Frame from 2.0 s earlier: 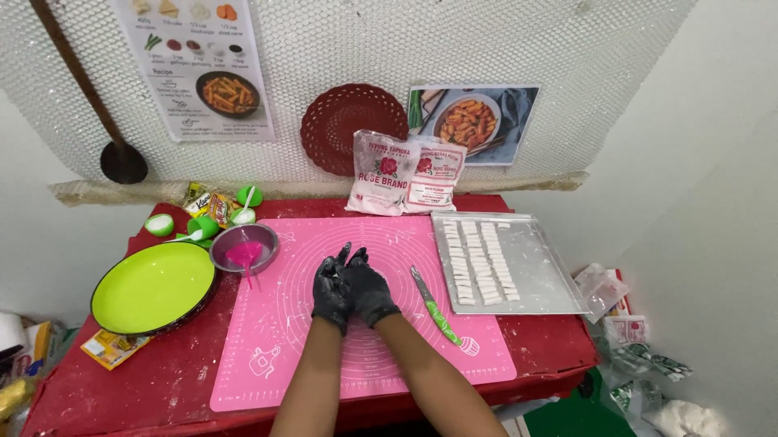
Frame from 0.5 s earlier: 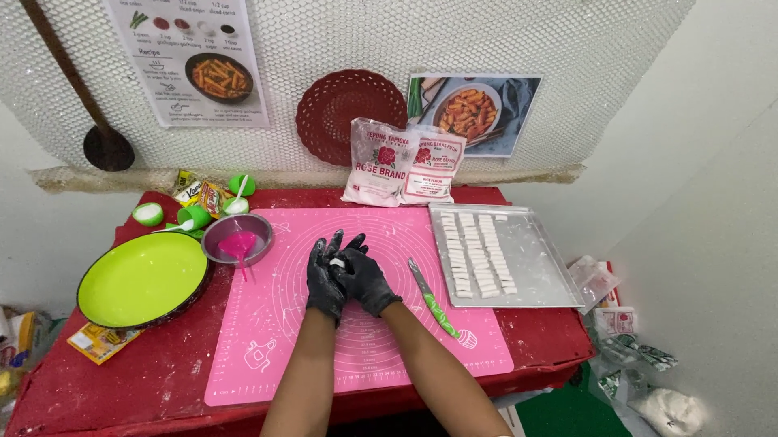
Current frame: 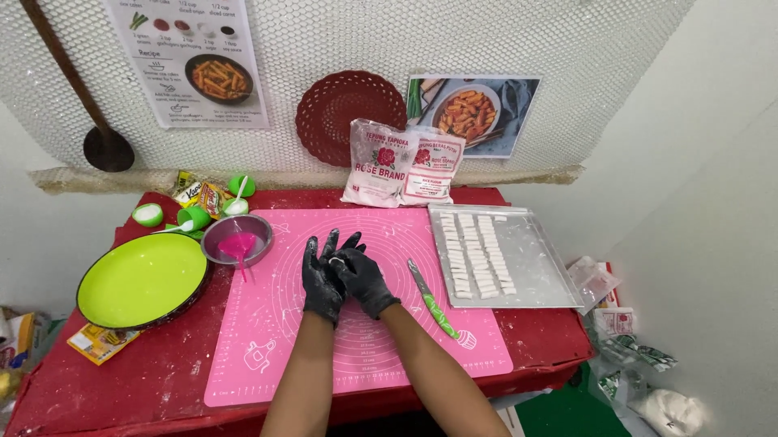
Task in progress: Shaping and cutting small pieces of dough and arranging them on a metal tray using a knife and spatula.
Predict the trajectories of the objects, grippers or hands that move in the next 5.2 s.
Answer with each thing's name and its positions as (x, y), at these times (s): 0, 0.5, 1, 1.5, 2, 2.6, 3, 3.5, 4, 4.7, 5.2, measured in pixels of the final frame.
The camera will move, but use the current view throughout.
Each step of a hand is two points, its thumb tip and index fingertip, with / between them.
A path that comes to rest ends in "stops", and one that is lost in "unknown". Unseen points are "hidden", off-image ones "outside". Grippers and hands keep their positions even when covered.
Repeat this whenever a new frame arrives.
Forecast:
small white dough piece: (337, 261) (344, 261) (342, 262) (356, 256) hidden hidden hidden hidden (341, 267) stops
right hand: (331, 272)/(331, 258) (335, 272)/(335, 256) (336, 271)/(337, 254) (349, 266)/(351, 249) (351, 254)/(355, 249) (351, 253)/(354, 246) (348, 253)/(350, 244) (341, 258)/(342, 247) (449, 292)/(456, 282) (448, 295)/(452, 290) (448, 295)/(451, 292)

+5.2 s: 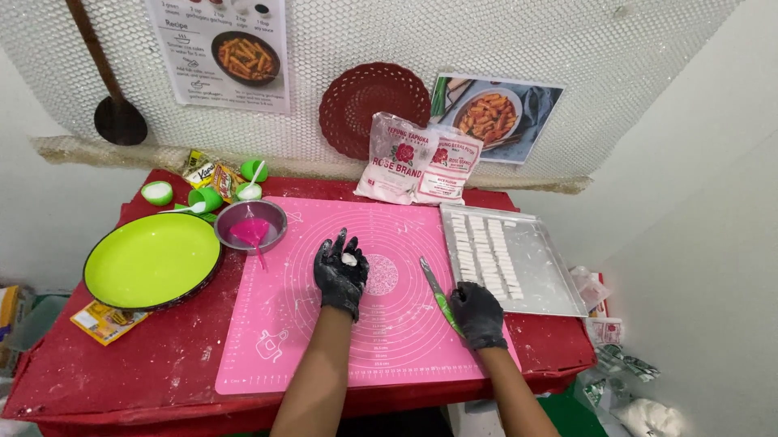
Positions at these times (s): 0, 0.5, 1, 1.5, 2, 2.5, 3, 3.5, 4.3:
metal tray with dough pieces: (509, 259) (496, 260) (498, 250) (499, 250) (499, 250) (499, 250) (487, 256) stops
green-handled knife: (440, 299) (440, 299) (440, 299) (437, 295) (405, 308) stops
right hand: (454, 294)/(456, 292) (442, 297)/(446, 288) (465, 294)/(466, 287) (436, 312)/(444, 299) (466, 303)/(470, 280) (469, 296)/(467, 286) (442, 303)/(443, 297) (443, 299)/(445, 278) (378, 300)/(372, 278)

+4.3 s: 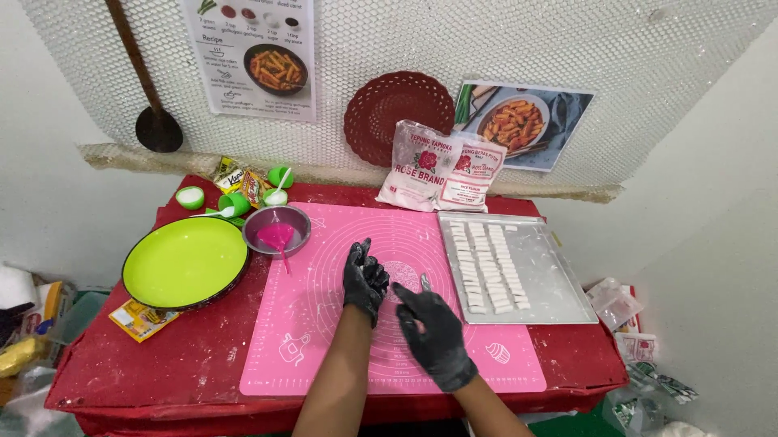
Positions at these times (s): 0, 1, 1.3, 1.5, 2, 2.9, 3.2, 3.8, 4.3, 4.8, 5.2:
small white dough piece: hidden (362, 268) (344, 263) (338, 259) (332, 259) (339, 258) (346, 256) (362, 250) (375, 246) stops
pink plastic spatula: (277, 238) (279, 225) (303, 202) (351, 223) (352, 243) (305, 218) (293, 230) (276, 229) (272, 230) stops
left hand: (357, 244)/(370, 238) (348, 233)/(330, 234) (316, 241)/(333, 231) (306, 246)/(327, 227) (300, 242)/(322, 220) (320, 225)/(329, 220) (316, 230)/(332, 221) (313, 224)/(338, 217) (299, 236)/(305, 229) (260, 254)/(281, 250) (282, 249)/(303, 240)
right hand: (401, 309)/(395, 286) (309, 254)/(307, 252) (348, 248)/(341, 233) (394, 244)/(387, 225) (408, 247)/(394, 246) (350, 234)/(341, 231) (301, 230)/(296, 223) (355, 238)/(354, 229) (382, 232)/(360, 231) (401, 225)/(386, 247) (402, 225)/(388, 247)

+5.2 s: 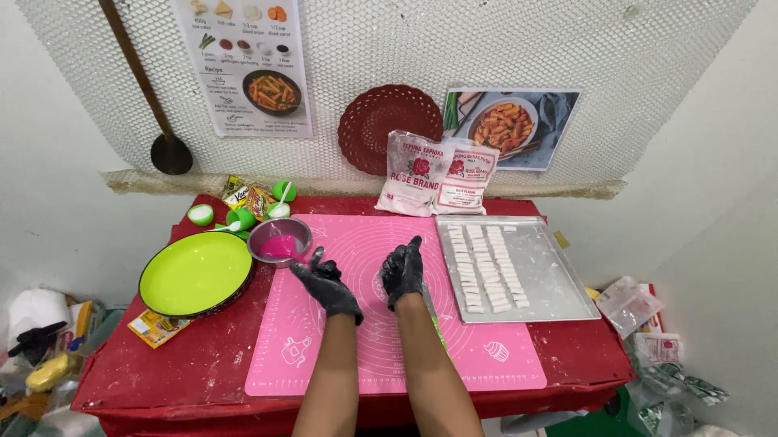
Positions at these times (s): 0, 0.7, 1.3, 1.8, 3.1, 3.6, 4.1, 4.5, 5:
small white dough piece: (385, 254) (385, 252) (376, 245) hidden (352, 266) (350, 268) (348, 271) (346, 273) (361, 268)
left hand: (296, 265)/(316, 254) (296, 274)/(316, 262) (290, 276)/(308, 257) (310, 260)/(339, 248) (343, 249)/(358, 244) (340, 246)/(353, 239) (348, 250)/(351, 243) (335, 249)/(354, 238) (339, 242)/(370, 236)
right hand: (412, 234)/(399, 257) (393, 241)/(379, 239) (376, 248)/(377, 237) (385, 246)/(378, 240) (405, 231)/(383, 223) (415, 232)/(389, 225) (412, 234)/(386, 227) (411, 235)/(384, 230) (418, 236)/(396, 228)

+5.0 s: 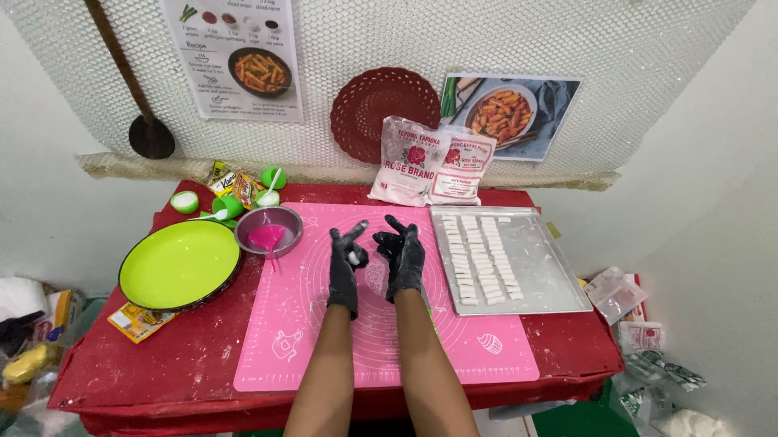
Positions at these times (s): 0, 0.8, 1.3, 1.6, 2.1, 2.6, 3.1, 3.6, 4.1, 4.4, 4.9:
small white dough piece: (353, 257) hidden hidden hidden hidden hidden hidden hidden hidden hidden (391, 318)
left hand: (330, 231)/(362, 225) (299, 247)/(315, 232) (295, 253)/(314, 234) (295, 253)/(315, 235) (294, 256)/(312, 237) (289, 258)/(311, 238) (289, 261)/(312, 236) (290, 260)/(306, 241) (289, 264)/(304, 246) stops
right hand: (411, 225)/(388, 217) (356, 279)/(355, 263) (370, 264)/(367, 254) (400, 281)/(381, 266) (350, 262)/(354, 238) (342, 267)/(357, 237) (394, 328)/(383, 298) (349, 289)/(350, 263) (340, 238)/(352, 219) (340, 281)/(347, 254) (388, 288)/(384, 258)

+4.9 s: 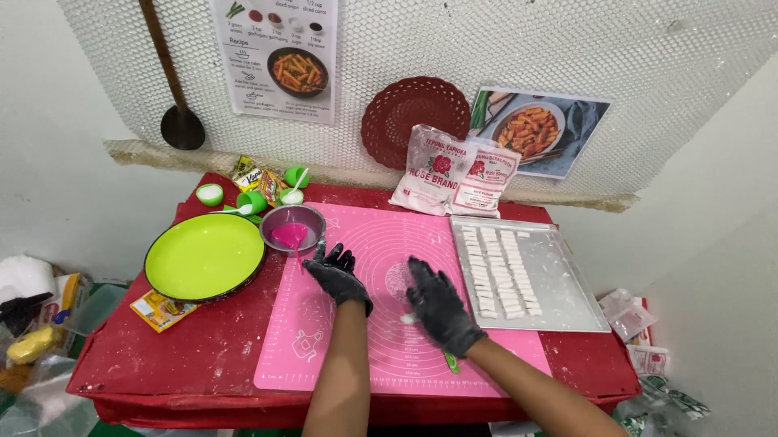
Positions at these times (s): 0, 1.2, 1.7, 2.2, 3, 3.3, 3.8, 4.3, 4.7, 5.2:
small white dough piece: (408, 319) hidden hidden (401, 276) (399, 274) (398, 273) (396, 275) (394, 276) hidden hidden
right hand: (407, 290)/(404, 260) (363, 292)/(359, 262) (384, 295)/(378, 269) (371, 226)/(378, 207) (365, 273)/(363, 246) (368, 226)/(375, 207) (368, 303)/(360, 271) (362, 238)/(367, 216) (360, 263)/(360, 237) (361, 274)/(362, 243)

